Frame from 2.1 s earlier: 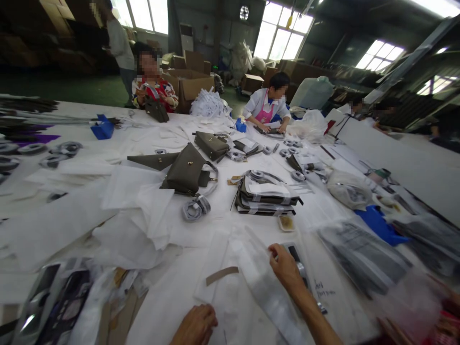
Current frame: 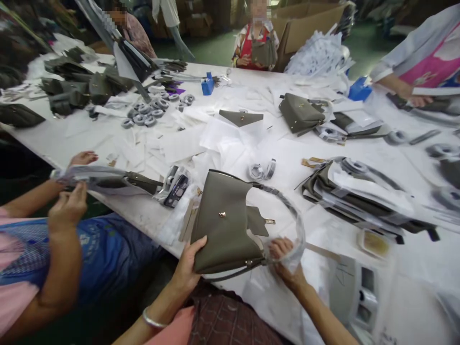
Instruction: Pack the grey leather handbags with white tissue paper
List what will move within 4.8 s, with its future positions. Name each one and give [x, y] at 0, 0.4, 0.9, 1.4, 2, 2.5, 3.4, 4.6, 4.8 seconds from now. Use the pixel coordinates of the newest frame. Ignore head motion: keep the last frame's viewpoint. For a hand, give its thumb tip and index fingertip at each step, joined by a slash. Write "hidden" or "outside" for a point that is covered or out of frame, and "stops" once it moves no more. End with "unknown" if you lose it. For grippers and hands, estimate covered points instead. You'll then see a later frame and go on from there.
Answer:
grey leather handbag with gold clasp: [224, 226] [241, 248] [240, 245] [237, 233] [232, 232] [228, 232] [227, 228] stops
white tissue paper sheet: hidden hidden hidden hidden hidden [234, 165] [232, 162] [235, 235] [244, 231]
left hand: [207, 236]/[208, 236] [252, 301]/[255, 297] [215, 236]/[230, 226] [224, 245]/[236, 231] [215, 241]/[234, 237] [227, 258]/[234, 231] [218, 161]/[220, 157] [219, 217]/[226, 213] [217, 215]/[222, 207]
right hand: [267, 256]/[263, 254] [292, 300]/[296, 308] [249, 280]/[248, 252] [239, 253]/[241, 233] [241, 239]/[234, 238] [236, 243]/[232, 232] [243, 247]/[233, 234] [244, 224]/[249, 221] [260, 226]/[266, 219]

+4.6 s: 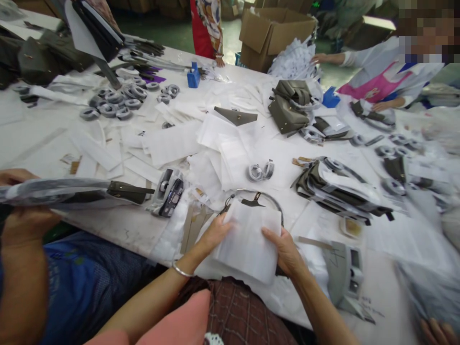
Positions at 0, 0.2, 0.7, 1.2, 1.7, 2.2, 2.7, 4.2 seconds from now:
white tissue paper sheet: [248, 240] [254, 233] [257, 238] [254, 238] [253, 245] [249, 245] [249, 245] [251, 251]
left hand: [231, 223]/[237, 218] [225, 220]/[229, 211] [246, 236]/[246, 235] [245, 247]/[250, 244] [235, 249]/[243, 240] [241, 263]/[241, 244] [236, 264]/[243, 247] [246, 227]/[241, 224]
right hand: [263, 228]/[262, 224] [272, 227]/[274, 219] [276, 234]/[279, 218] [262, 241]/[257, 229] [248, 246]/[245, 241] [243, 247]/[242, 242] [245, 247]/[244, 243] [249, 225]/[253, 231]

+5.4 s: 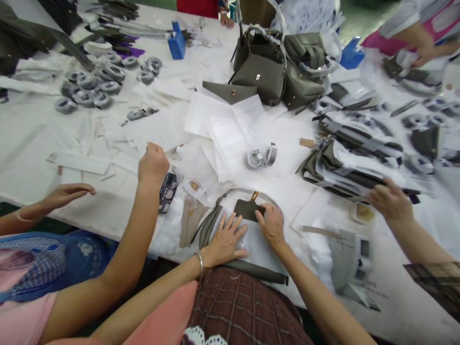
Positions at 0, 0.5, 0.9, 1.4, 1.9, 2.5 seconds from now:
grey leather handbag with gold clasp: [241, 242] [242, 251] [240, 255] [239, 256] [238, 252] [237, 252]
left hand: [248, 256]/[249, 227] [247, 255]/[249, 227] [245, 254]/[240, 233] [241, 256]/[233, 249] [231, 250]/[233, 248] [228, 249]/[232, 247]
right hand: [258, 211]/[260, 207] [247, 217]/[245, 213] [247, 241]/[244, 237] [244, 252]/[239, 251] [237, 254]/[236, 257] [233, 254]/[237, 249]

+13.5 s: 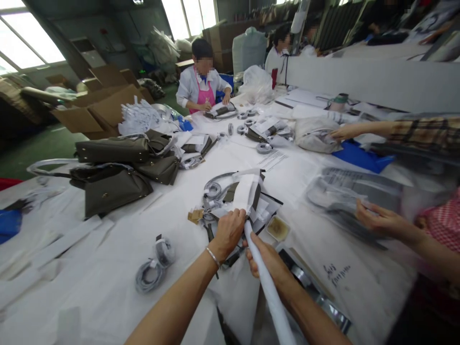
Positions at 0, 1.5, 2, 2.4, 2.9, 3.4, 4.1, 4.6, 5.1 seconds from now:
rolled white paper tube: [267, 286] [243, 286] [260, 284] [250, 277] [239, 268] [240, 257] [219, 263] [188, 254] [188, 248]
flat grey handbag wrapped in tissue: [241, 199] [238, 200] [237, 200] [237, 201] [235, 205] [235, 205] [225, 214] [216, 214] [217, 214]
left hand: [239, 219]/[242, 219] [242, 224]/[245, 222] [244, 224]/[247, 223] [242, 224]/[246, 222] [234, 235]/[242, 230] [235, 239]/[241, 237] [213, 249]/[223, 245] [218, 238]/[222, 230] [223, 231]/[223, 231]
right hand: [250, 231]/[244, 242] [247, 232]/[253, 228] [253, 218]/[257, 216] unknown

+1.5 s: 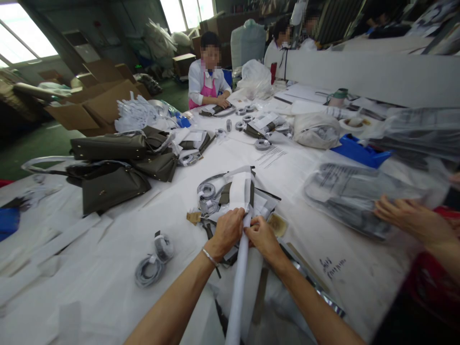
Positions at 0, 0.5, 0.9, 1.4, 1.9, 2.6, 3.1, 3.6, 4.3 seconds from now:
rolled white paper tube: [240, 280] [257, 278] [247, 271] [236, 263] [237, 252] [217, 259] [186, 250] [186, 244] [191, 245]
flat grey handbag wrapped in tissue: [236, 196] [235, 197] [235, 198] [233, 201] [233, 201] [223, 210] [213, 210] stops
left hand: [239, 221]/[243, 218] [241, 220]/[245, 219] [240, 221]/[244, 218] [232, 231]/[239, 226] [233, 235]/[239, 232] [211, 245]/[221, 241] [216, 234]/[220, 226] [221, 227]/[221, 227] [219, 224]/[224, 219]
right hand: [245, 228]/[250, 224] [251, 215]/[255, 212] unknown

